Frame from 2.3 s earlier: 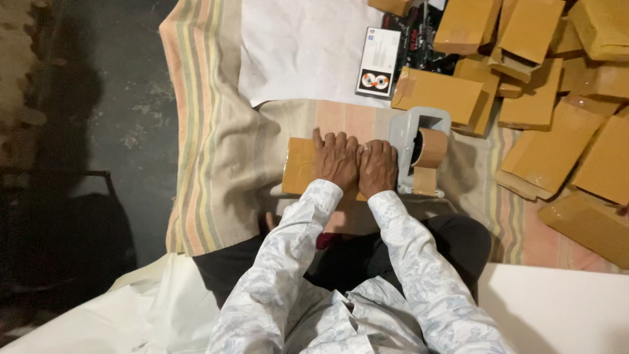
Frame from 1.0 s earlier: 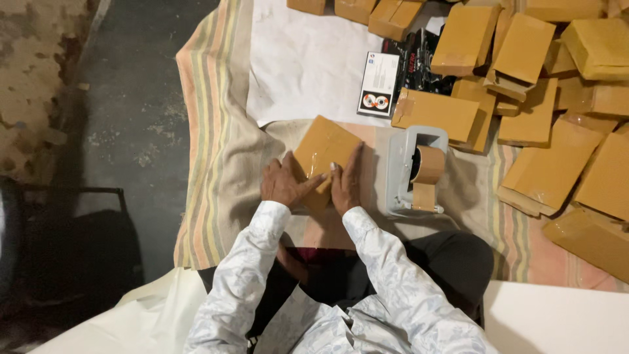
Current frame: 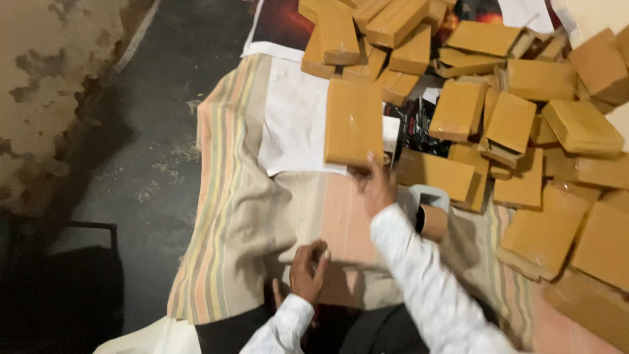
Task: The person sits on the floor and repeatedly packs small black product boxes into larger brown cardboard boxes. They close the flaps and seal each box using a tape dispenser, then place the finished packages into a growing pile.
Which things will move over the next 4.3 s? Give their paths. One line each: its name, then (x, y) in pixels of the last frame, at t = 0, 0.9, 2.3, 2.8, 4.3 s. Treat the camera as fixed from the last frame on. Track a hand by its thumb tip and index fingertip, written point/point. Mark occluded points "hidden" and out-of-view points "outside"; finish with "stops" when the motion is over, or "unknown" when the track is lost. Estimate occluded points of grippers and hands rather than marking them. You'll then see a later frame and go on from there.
brown cardboard box: (354, 123) (350, 50) stops
left hand: (326, 252)/(318, 239) (321, 272)/(317, 251) (334, 243)/(333, 236) (334, 234)/(333, 222) (343, 214)/(335, 217)
right hand: (372, 157)/(367, 156) (335, 327)/(326, 320) (342, 300)/(336, 290) (360, 239)/(357, 225) (355, 237)/(356, 222)

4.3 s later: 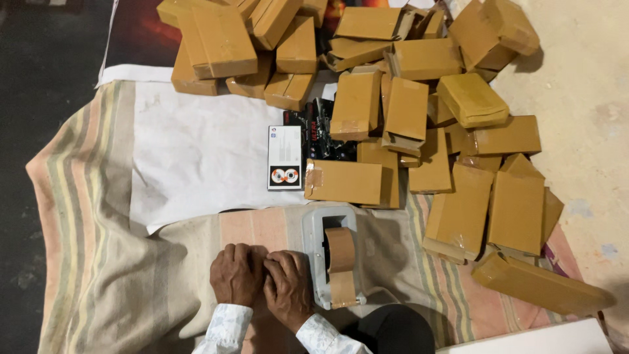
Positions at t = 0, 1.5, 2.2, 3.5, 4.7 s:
brown cardboard box with top flaps: (355, 103) (353, 105) (378, 111) (431, 101) (234, 283)
brown cardboard box with open end: (405, 114) (405, 114) (466, 143) (431, 193) (431, 193)
left hand: (254, 251)/(245, 258) (251, 256)/(246, 260) (249, 258)/(243, 263) (247, 249)/(240, 257) (233, 320)/(206, 289)
right hand: (269, 278)/(267, 261) (355, 125)/(354, 130) (451, 172)/(445, 173) (453, 177)/(458, 163) (264, 285)/(257, 267)

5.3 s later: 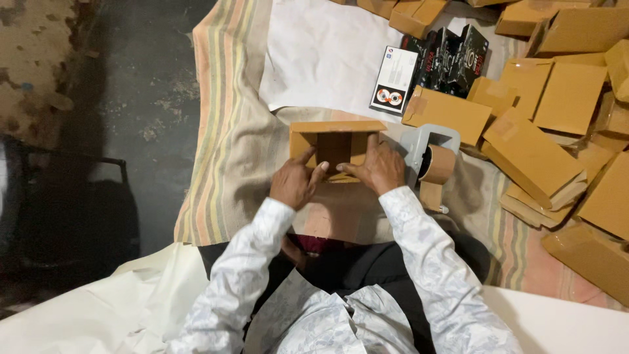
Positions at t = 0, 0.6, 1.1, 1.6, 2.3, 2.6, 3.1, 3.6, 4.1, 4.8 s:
brown cardboard box with top flaps: (336, 152) (334, 156) (352, 154) (341, 156) (339, 150) (341, 154) (339, 152) (351, 146) (347, 152) (362, 161)
black product box with white back: (394, 81) (394, 81) (394, 81) (385, 78) (379, 62) (381, 65) (377, 73) (409, 38) (417, 170) (368, 164)
left hand: (325, 172)/(319, 170) (318, 155)/(316, 152) (315, 156)/(311, 122) (319, 171)/(302, 138) (319, 168)/(300, 139) (320, 167)/(304, 138) (321, 166)/(303, 138) (338, 162)/(318, 136) (332, 169)/(316, 140) (337, 168)/(340, 131)
right hand: (340, 171)/(373, 141) (358, 151)/(375, 137) (386, 165)/(414, 132) (382, 85)/(389, 76) (373, 97)/(382, 90) (361, 92)/(389, 72) (361, 104)/(390, 80) (453, 106)/(415, 77) (437, 171)/(446, 152) (375, 153)/(398, 156)

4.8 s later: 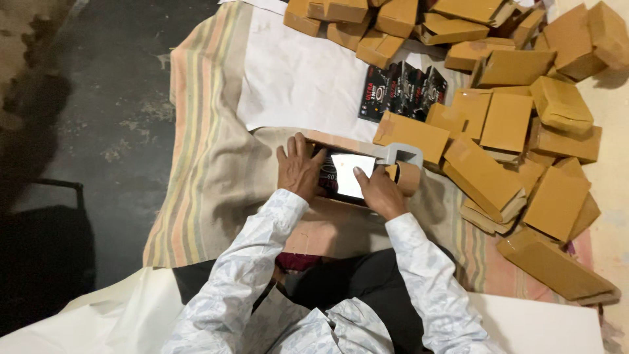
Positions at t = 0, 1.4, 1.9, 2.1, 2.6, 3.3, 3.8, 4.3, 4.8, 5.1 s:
brown cardboard box with top flaps: (342, 175) (318, 158) (312, 151) (310, 153) (328, 162) (322, 164) (318, 163) stops
black product box with white back: (349, 177) (318, 162) (326, 158) (326, 158) (326, 158) hidden hidden hidden hidden hidden
strip of brown tape: hidden hidden hidden hidden hidden hidden (398, 201) (406, 203) (400, 227) (392, 228)
left hand: (319, 182)/(323, 146) (306, 167)/(282, 142) (315, 193)/(306, 135) (319, 195)/(308, 126) (327, 192)/(325, 139) (334, 196)/(346, 156) (352, 206)/(382, 176) (365, 188)/(391, 177) stops
right hand: (354, 168)/(375, 170) (360, 156)/(363, 153) (342, 178)/(357, 152) (340, 180)/(345, 173) (338, 189)/(346, 177) (421, 209)/(423, 203) (402, 196)/(398, 200) (410, 203)/(407, 212) (403, 226)/(399, 230) (390, 227)/(389, 237)

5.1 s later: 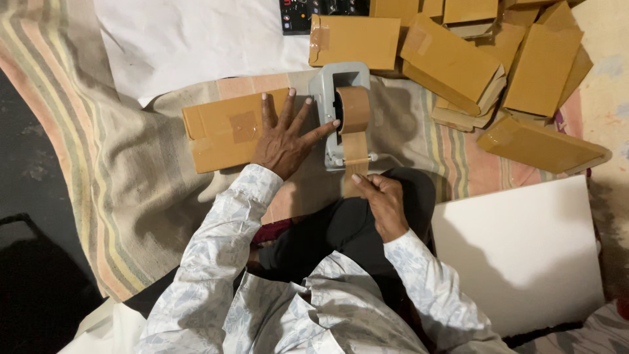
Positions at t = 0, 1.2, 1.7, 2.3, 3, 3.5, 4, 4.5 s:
brown cardboard box with top flaps: (238, 130) (248, 127) (244, 129) (251, 129) (246, 138) (238, 139) (244, 141) (243, 139)
strip of brown tape: (358, 177) (250, 125) (246, 128) (252, 134) (234, 127) hidden hidden hidden
left hand: (308, 139)/(338, 122) (311, 144)/(306, 115) (233, 147)/(229, 127) (253, 149)/(241, 103) (224, 120)/(232, 117) (231, 134)/(229, 114) (216, 127)/(189, 96) (212, 126)/(191, 98)
right hand: (355, 177)/(357, 188) (246, 107)/(252, 117) (247, 111)/(255, 120) (261, 109)/(268, 129) (256, 142)/(237, 126) (254, 171)/(253, 168) (219, 176)/(210, 124) (226, 131)/(204, 97)

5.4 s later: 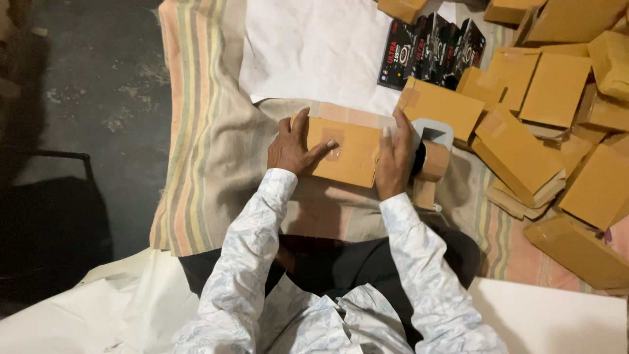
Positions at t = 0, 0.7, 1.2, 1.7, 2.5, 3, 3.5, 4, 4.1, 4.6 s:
brown cardboard box with top flaps: (342, 152) (344, 165) (338, 187) (345, 145) (343, 148) (342, 147) (343, 151) (344, 150) (342, 153) (335, 145)
left hand: (333, 145)/(301, 110) (294, 148)/(305, 144) (313, 184)/(290, 155) (310, 128)/(309, 113) (314, 126)/(310, 112) (311, 119)/(309, 108) (311, 115)/(304, 113) (306, 114)/(301, 111) (309, 132)/(298, 115) (319, 179)/(310, 120)
right hand: (386, 133)/(397, 115) (387, 152)/(381, 149) (357, 193)/(366, 164) (323, 144)/(336, 115) (326, 148)/(346, 120) (357, 125)/(364, 128) (319, 130)/(326, 123) (342, 157)/(372, 130) (332, 169)/(369, 137) (342, 190)/(353, 137)

